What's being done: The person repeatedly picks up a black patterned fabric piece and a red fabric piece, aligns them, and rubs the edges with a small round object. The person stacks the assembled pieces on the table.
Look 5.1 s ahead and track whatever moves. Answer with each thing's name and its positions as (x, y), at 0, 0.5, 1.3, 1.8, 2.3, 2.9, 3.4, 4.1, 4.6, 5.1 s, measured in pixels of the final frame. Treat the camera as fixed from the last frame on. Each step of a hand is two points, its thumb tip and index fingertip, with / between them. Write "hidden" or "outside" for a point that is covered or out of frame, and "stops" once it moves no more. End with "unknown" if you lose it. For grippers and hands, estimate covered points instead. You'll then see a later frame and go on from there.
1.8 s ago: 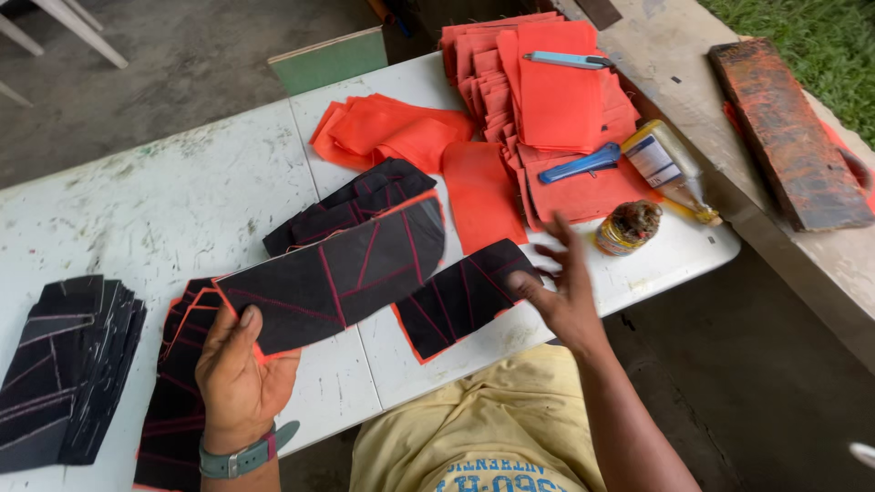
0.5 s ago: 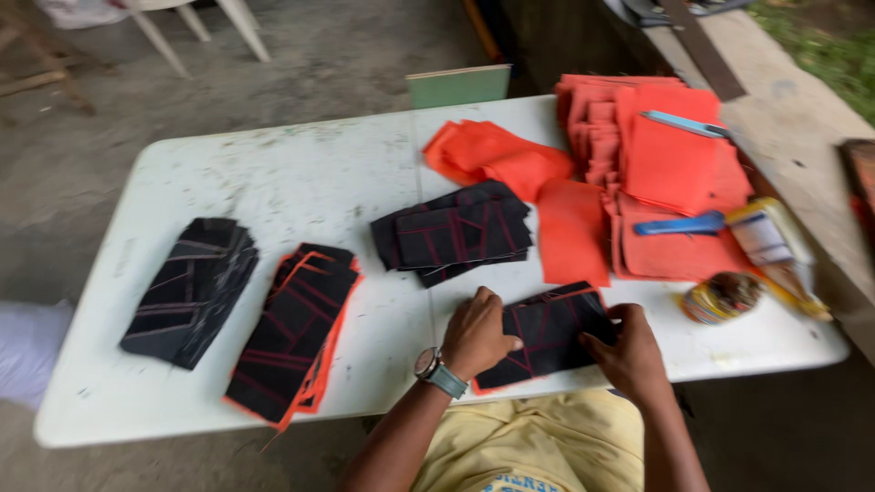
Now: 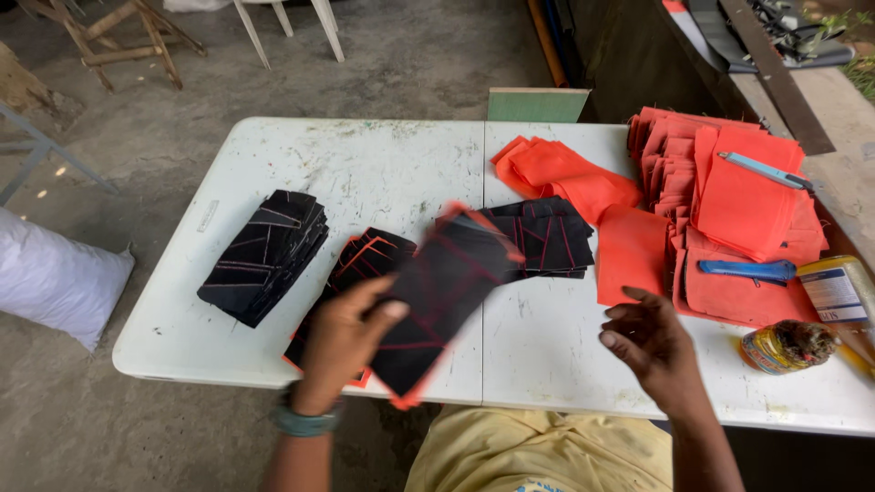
black patterned panel with red backing: (437, 301) (364, 294) (375, 284) stops
black patterned fabric piece: (530, 243) (530, 243) (537, 238) (555, 244) (583, 286) (582, 348) (588, 354) stops
red fabric piece: (633, 256) (633, 256) (633, 256) (633, 256) (633, 256) (632, 259) (642, 237) (530, 264) (520, 280) (522, 287)
left hand: (400, 310)/(399, 286) (325, 382)/(305, 293) (493, 229)/(467, 222) (501, 248)/(496, 233) (538, 285)/(531, 248) (569, 321)/(564, 292) (640, 231)/(641, 216) (499, 253)/(500, 253) (487, 263)/(488, 263) (487, 278)/(478, 266)
right hand: (607, 338)/(625, 296) (430, 309)/(431, 305) (548, 269)/(541, 259) (539, 300)/(549, 266) (614, 293)/(622, 281) (664, 319)/(664, 305) (705, 267)/(725, 239) (629, 293)/(635, 268) (619, 304)/(625, 276) (628, 313)/(634, 285)

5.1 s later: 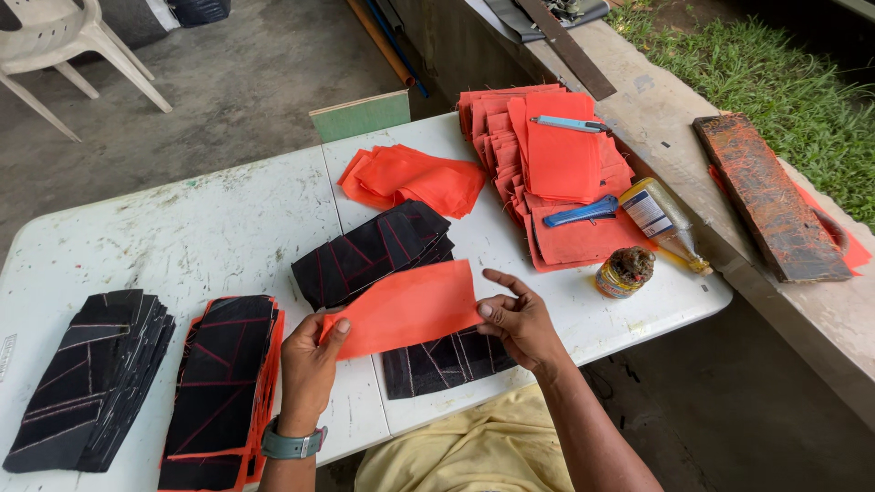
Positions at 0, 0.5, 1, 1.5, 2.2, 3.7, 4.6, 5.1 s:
red fabric piece: (402, 309) (441, 315) (410, 291) (449, 306) (451, 346) (452, 351) (448, 346) (447, 358)
left hand: (346, 323)/(338, 313) (425, 312)/(429, 303) (367, 290)/(364, 273) (369, 326)/(367, 324) (401, 379)/(380, 358) (404, 397)/(376, 359) (399, 407)/(410, 383) (421, 414)/(436, 374)
right hand: (484, 304)/(486, 274) (488, 302)/(494, 254) (480, 339)/(435, 334) (528, 308)/(519, 290) (523, 355)/(531, 321) (524, 357)/(537, 322) (533, 378)/(506, 355) (542, 400)/(491, 360)

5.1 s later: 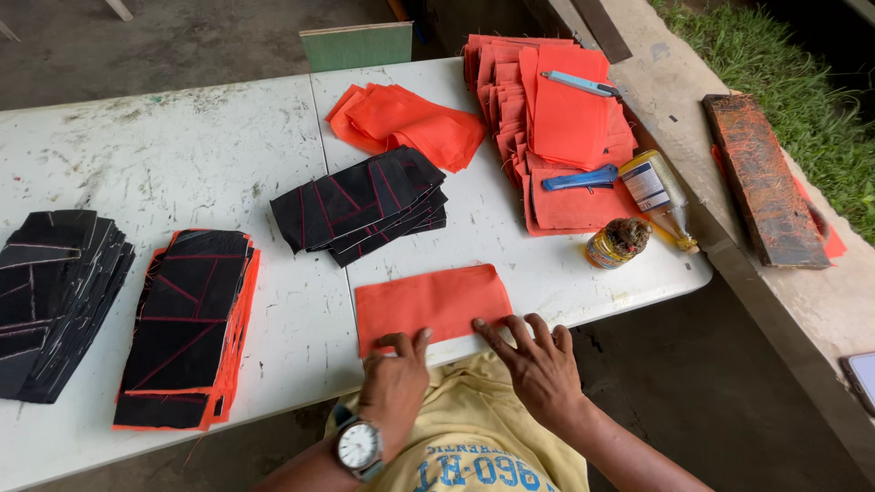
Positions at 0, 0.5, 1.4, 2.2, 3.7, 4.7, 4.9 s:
red fabric piece: (433, 309) (436, 305) (433, 308) (448, 312) (448, 303) stops
left hand: (401, 362)/(420, 324) (347, 395)/(361, 343) (486, 273)/(463, 268) (463, 295)/(458, 275) (418, 280)/(406, 264) (378, 287)/(369, 263) (381, 286)/(370, 263)
right hand: (525, 357)/(480, 315) (540, 351)/(507, 311) (490, 262)/(493, 259) (508, 279)/(510, 272) (465, 274)/(466, 256) (434, 318)/(417, 292) (436, 317)/(416, 285)

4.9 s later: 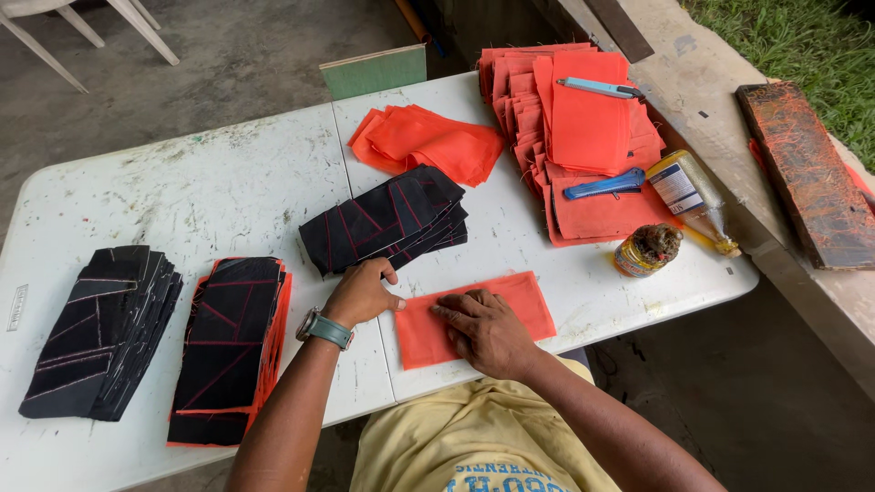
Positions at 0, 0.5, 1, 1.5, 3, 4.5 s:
red fabric piece: (474, 318) (475, 317) (456, 319) (457, 322) (456, 323) (476, 302)
small glue jar with yellow label and crusted top: (648, 249) (648, 249) (648, 249) (648, 249) (648, 249) (553, 259)
left hand: (402, 306)/(391, 284) (402, 306)/(379, 282) (383, 274)/(374, 281) (503, 342)/(500, 339) (484, 323)/(481, 296) (440, 328)/(467, 289)
right hand: (456, 336)/(435, 305) (419, 351)/(407, 320) (522, 270)/(515, 247) (491, 293)/(492, 289) (500, 276)/(497, 266) (551, 283)/(576, 228)

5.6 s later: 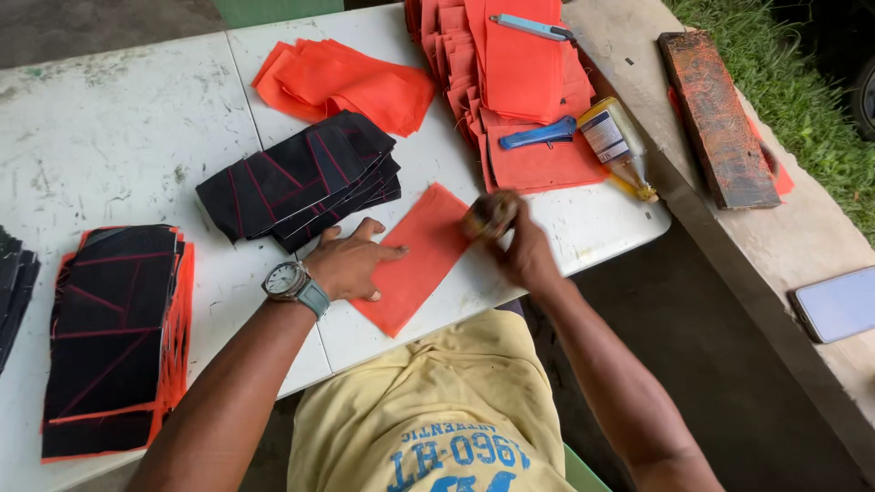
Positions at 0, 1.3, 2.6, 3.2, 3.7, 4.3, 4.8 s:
red fabric piece: (413, 260) (421, 260) (415, 262) (396, 261) (393, 269) (394, 265) (421, 268)
small glue jar with yellow label and crusted top: (489, 217) (444, 253) (463, 206) (432, 191) (446, 235) (442, 183) (525, 261)
left hand: (373, 306)/(403, 256) (391, 300)/(409, 254) (381, 298)/(404, 259) (414, 294)/(419, 260) (417, 297)/(422, 262) (416, 298)/(426, 265) (440, 299)/(419, 267)
right hand: (483, 252)/(499, 207) (440, 286)/(454, 236) (457, 249)/(464, 204) (434, 208)/(442, 155) (457, 235)/(460, 184) (438, 212)/(454, 157) (510, 291)/(538, 224)

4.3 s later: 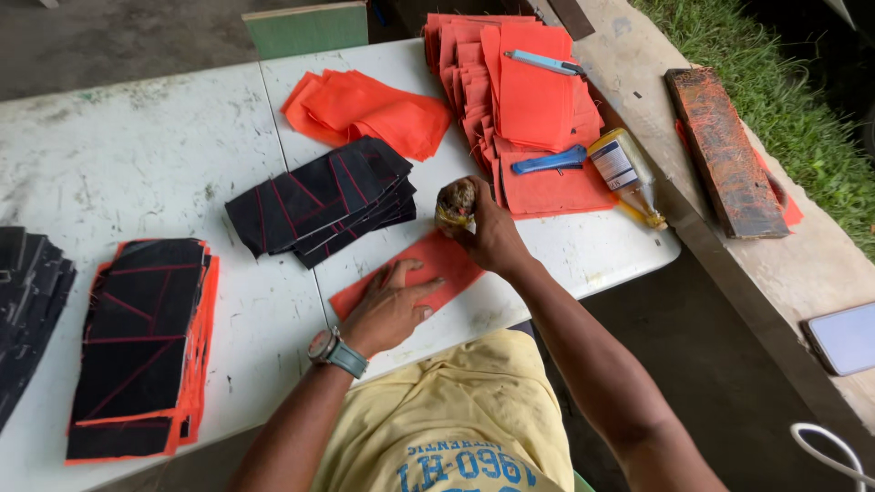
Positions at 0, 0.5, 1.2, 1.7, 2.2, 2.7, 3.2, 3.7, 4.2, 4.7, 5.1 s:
red fabric piece: (407, 284) (433, 288) (445, 272) (438, 269) (440, 269) (447, 273) (442, 274) (438, 288) (416, 291) (411, 291) (411, 282)
small glue jar with yellow label and crusted top: (455, 206) (533, 281) (464, 264) (490, 318) (472, 246) (441, 182) (471, 260) (491, 357) (479, 221) (465, 250) (479, 256)
left hand: (428, 317)/(438, 285) (451, 318)/(431, 287) (424, 303)/(420, 246) (430, 314)/(419, 240) (429, 313)/(416, 239) (434, 316)/(421, 240) (429, 319)/(420, 241) (402, 325)/(426, 266) (432, 324)/(432, 292) (434, 318)/(434, 277) (434, 315)/(433, 276)
right hand: (450, 234)/(466, 183) (520, 310)/(547, 246) (464, 290)/(477, 229) (478, 336)/(503, 279) (467, 272)/(484, 218) (425, 204)/(448, 154) (464, 279)/(486, 223) (489, 376)/(498, 317) (467, 248)/(488, 197) (467, 265)/(480, 217) (474, 295)/(488, 242)

